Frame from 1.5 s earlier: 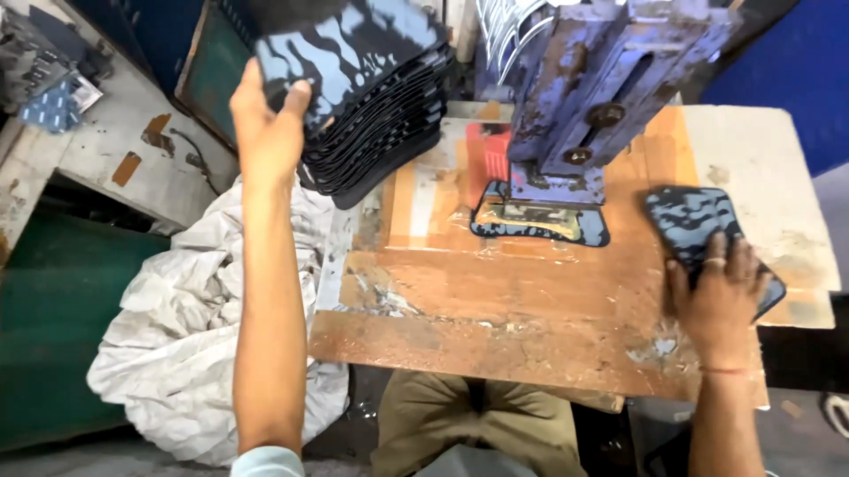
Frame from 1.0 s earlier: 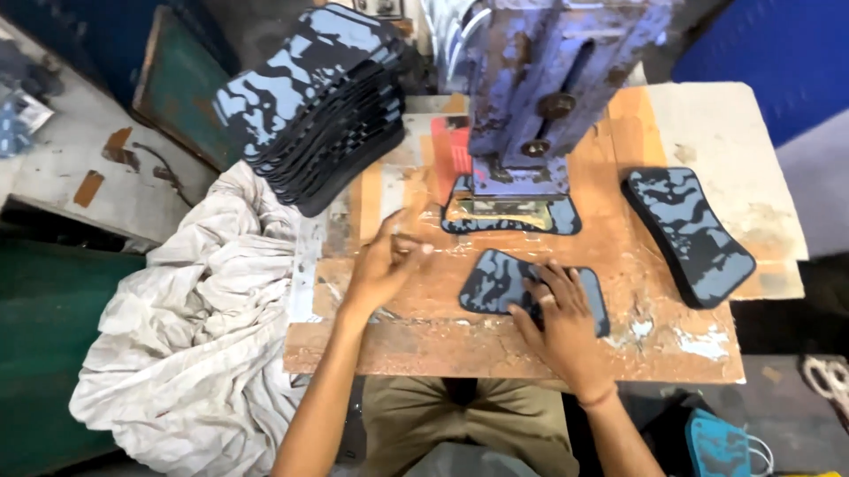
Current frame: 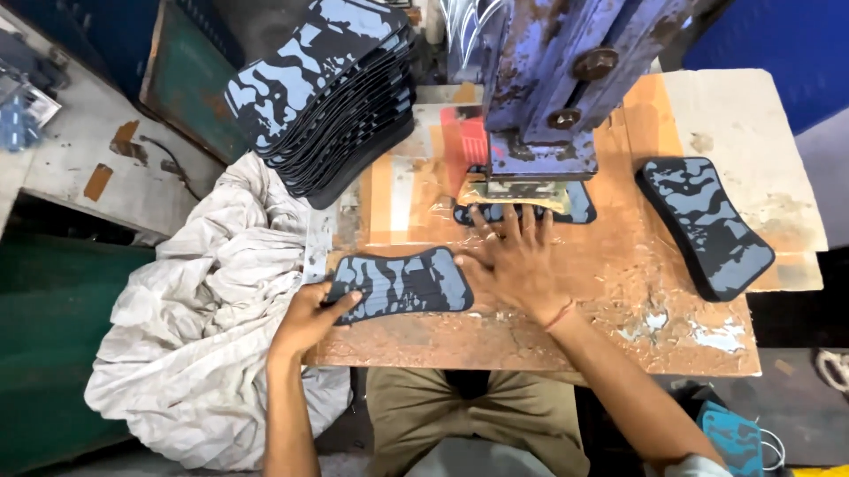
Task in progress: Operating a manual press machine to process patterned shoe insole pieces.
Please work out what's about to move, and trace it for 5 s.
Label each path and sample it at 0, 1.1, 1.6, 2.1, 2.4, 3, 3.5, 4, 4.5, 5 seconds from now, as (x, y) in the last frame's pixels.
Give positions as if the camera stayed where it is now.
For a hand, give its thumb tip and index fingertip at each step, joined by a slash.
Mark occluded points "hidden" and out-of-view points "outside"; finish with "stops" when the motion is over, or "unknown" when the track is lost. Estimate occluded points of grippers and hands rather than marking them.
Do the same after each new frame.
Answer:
blue camouflage insole piece: (398, 282) (289, 65) (304, 68) (304, 68) (304, 68) (304, 68) (304, 68) hidden hidden hidden
blue camouflage insole piece: (524, 205) (521, 211) (521, 211) (528, 207) (389, 289) (397, 289) (389, 283) (307, 66) stops
blue camouflage insole piece: (706, 223) (699, 220) (552, 287) (545, 277) (537, 251) (520, 208) (520, 208) (520, 208) (520, 208) (447, 282)
blue camouflage insole piece: hidden hidden (702, 226) (702, 226) (702, 226) (702, 226) (702, 226) (673, 237) (590, 286) (595, 299)
left hand: (357, 299)/(356, 304) (250, 111)/(226, 80) (418, 245)/(398, 205) (473, 223)/(466, 194) (347, 318)/(351, 298) (355, 307)/(355, 306) (339, 292)/(335, 298) (248, 119)/(183, 72) (461, 227)/(446, 194) (399, 303)/(403, 279)
right hand: (457, 262)/(476, 209) (653, 242)/(706, 208) (527, 312)/(542, 283) (489, 339)/(505, 287) (480, 329)/(492, 270) (476, 300)/(484, 251) (525, 327)/(532, 287) (659, 270)/(664, 250) (581, 322)/(584, 295) (763, 253)/(773, 219)

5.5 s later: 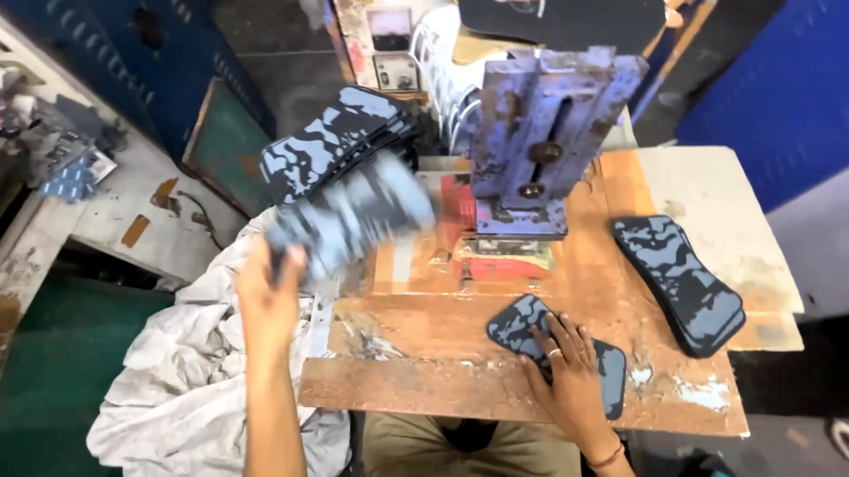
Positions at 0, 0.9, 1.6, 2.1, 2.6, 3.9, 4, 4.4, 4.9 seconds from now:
blue camouflage insole piece: (348, 219) (340, 145) stops
blue camouflage insole piece: (557, 354) (544, 343) (515, 260) (522, 254) (522, 254) (420, 318) (392, 332) (410, 329) (406, 332)
blue camouflage insole piece: (679, 282) (679, 282) (679, 282) (679, 282) (682, 261) (544, 329) (533, 294) (519, 257) (515, 259)
left hand: (307, 253)/(299, 239) (422, 322)/(412, 291) (425, 318)/(416, 297) (427, 325)/(420, 302) (428, 323)/(422, 306) (381, 346)/(377, 318) (351, 361)/(353, 350) (372, 344)/(368, 348) (369, 352)/(367, 351)
right hand: (525, 359)/(537, 327) (508, 370)/(508, 344) (456, 311)/(473, 268) (506, 375)/(511, 336) (657, 274)/(676, 254) (486, 402)/(499, 344) (480, 369)/(492, 312) (459, 313)/(474, 266) (496, 377)/(499, 335)

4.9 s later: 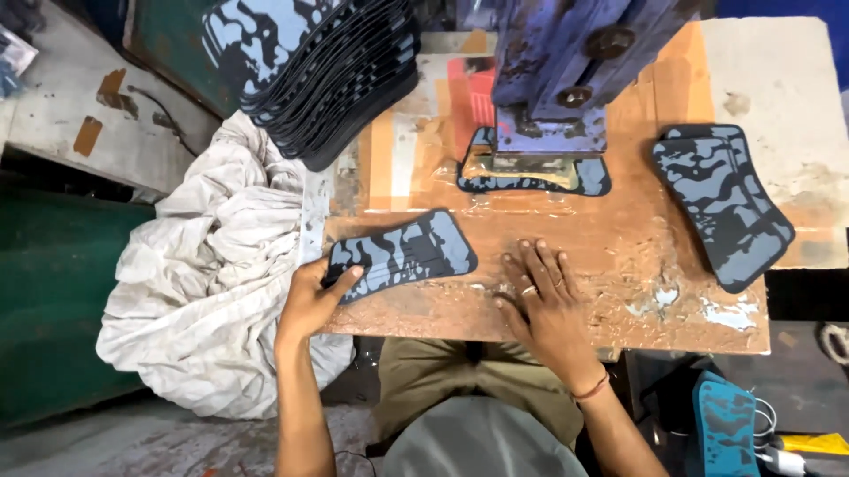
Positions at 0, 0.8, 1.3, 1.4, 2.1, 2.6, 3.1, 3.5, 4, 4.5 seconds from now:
blue camouflage insole piece: (401, 254) outside outside outside outside outside hidden hidden hidden hidden
blue camouflage insole piece: (533, 172) (533, 172) (543, 158) (533, 169) (404, 261) (401, 255) outside outside stops
blue camouflage insole piece: (723, 212) (592, 260) (557, 244) (557, 243) (533, 180) (532, 168) (532, 168) (532, 168) (547, 167) (394, 246)
blue camouflage insole piece: hidden (723, 218) (723, 218) (723, 218) (723, 218) (723, 218) (721, 208) (563, 256) (555, 254) (537, 166)
left hand: (359, 272)/(358, 270) (326, 151)/(297, 124) (481, 171)/(472, 145) (473, 187)/(465, 162) (360, 271)/(356, 275) (359, 273)/(358, 274) outside (397, 189)/(376, 144) (483, 181)/(476, 151) (351, 264)/(351, 262)
right hand: (501, 303)/(508, 258) (564, 285)/(587, 253) (515, 279)/(530, 243) (496, 299)/(516, 247) (460, 238)/(479, 187) (499, 305)/(506, 261) (667, 222)/(719, 185) (528, 281)/(548, 248) (494, 301)/(515, 258) (467, 231)/(484, 172)

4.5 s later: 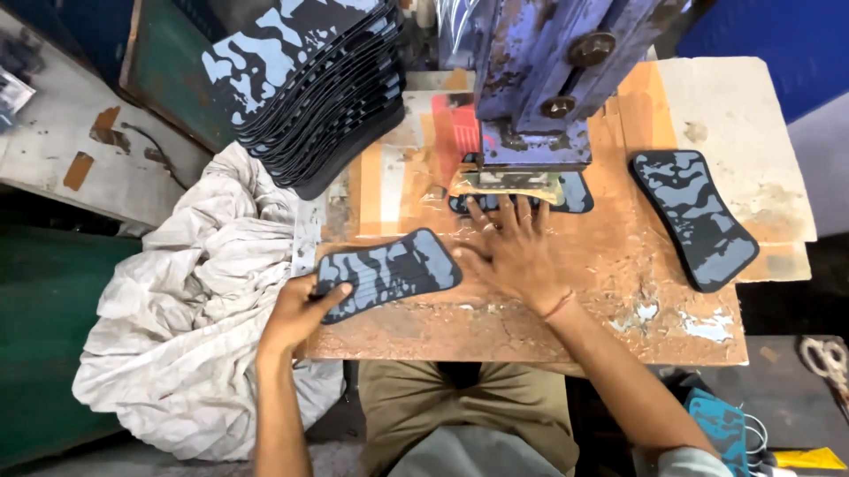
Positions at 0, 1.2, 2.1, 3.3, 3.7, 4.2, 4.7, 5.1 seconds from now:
blue camouflage insole piece: (387, 273) (267, 14) (281, 65) (281, 65) (281, 65) hidden hidden hidden
blue camouflage insole piece: (520, 196) (517, 195) (527, 189) (403, 281) (319, 101) (290, 51) stops
blue camouflage insole piece: (694, 217) (694, 209) (541, 267) (521, 204) (521, 204) (521, 204) (522, 199) (486, 224)
blue camouflage insole piece: hidden hidden (706, 226) (706, 226) (706, 226) (687, 221) (546, 276) (548, 277)
left hand: (345, 292)/(345, 291) (224, 41)/outside (472, 203)/(469, 190) (358, 298)/(362, 293) (263, 154)/(249, 131) (241, 130)/(193, 100) (457, 214)/(436, 184) (437, 247)/(428, 219)
right hand: (457, 258)/(471, 202) (669, 232)/(697, 214) (493, 318)/(506, 276) (499, 326)/(503, 280) (530, 308)/(540, 269) (690, 241)/(700, 230) (522, 298)/(537, 283) (487, 346)/(504, 291)

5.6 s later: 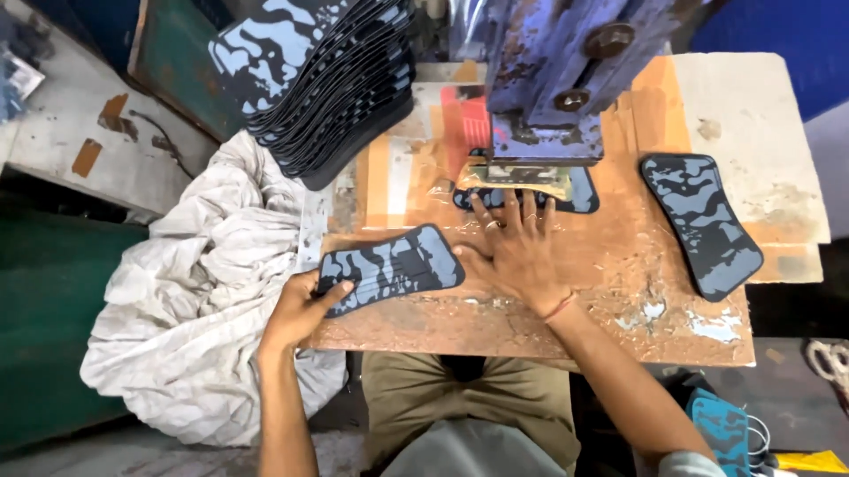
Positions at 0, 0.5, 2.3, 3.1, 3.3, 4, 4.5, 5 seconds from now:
blue camouflage insole piece: (390, 269) (380, 262) (292, 40) stops
blue camouflage insole piece: (525, 192) (504, 191) (504, 191) (504, 191) (504, 191) (504, 191) (504, 191) (512, 189)
blue camouflage insole piece: (700, 223) (700, 223) (700, 223) (700, 223) (700, 223) (678, 219) (687, 222) (525, 268)
right hand: (455, 249)/(472, 195) (485, 299)/(493, 251) (489, 299)/(489, 279) (502, 303)/(504, 284) (500, 306)/(503, 283) (644, 230)/(687, 204) (648, 247)/(653, 234) (480, 310)/(495, 278)

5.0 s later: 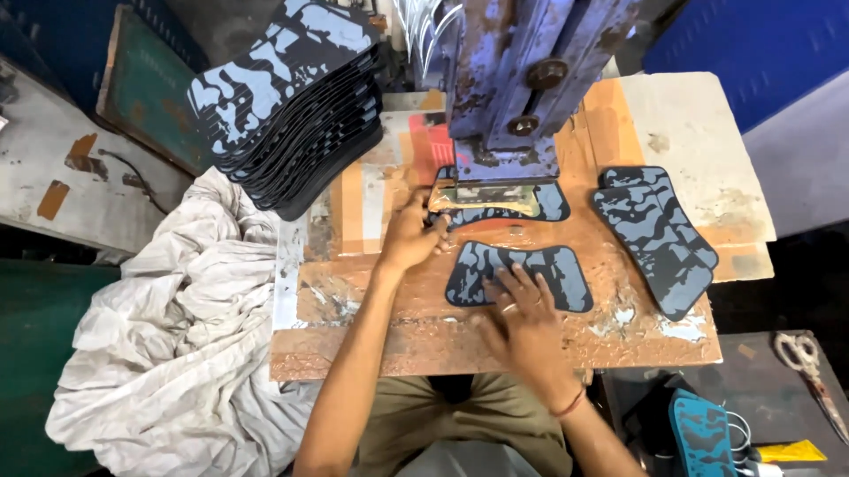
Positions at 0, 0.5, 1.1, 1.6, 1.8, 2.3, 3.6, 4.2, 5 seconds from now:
blue camouflage insole piece: (499, 203) (380, 287) (383, 287) (258, 70) (272, 77) (272, 77) (272, 77) hidden hidden
blue camouflage insole piece: (517, 277) (501, 203) (495, 207) (495, 207) (495, 207) (495, 207) (379, 286) (267, 74) (272, 78)
blue camouflage insole piece: (655, 248) (655, 248) (655, 248) (656, 235) (661, 217) (521, 277) (494, 208) stops
blue camouflage insole piece: hidden hidden hidden hidden hidden (660, 226) (660, 226) (649, 218) (508, 280)
left hand: (447, 220)/(440, 196) (335, 308)/(334, 309) (345, 305)/(345, 304) (226, 120)/(214, 101) (223, 87)/(151, 30) (430, 230)/(405, 197) (341, 308)/(342, 303) (218, 115)/(207, 96) (439, 223)/(415, 193)
right hand: (477, 321)/(489, 288) (445, 268)/(458, 215) (478, 326)/(483, 280) (599, 254)/(631, 225) (642, 249)/(661, 234) (496, 304)/(508, 280) (472, 327)/(474, 278) (629, 241)/(662, 219) (498, 312)/(508, 291)

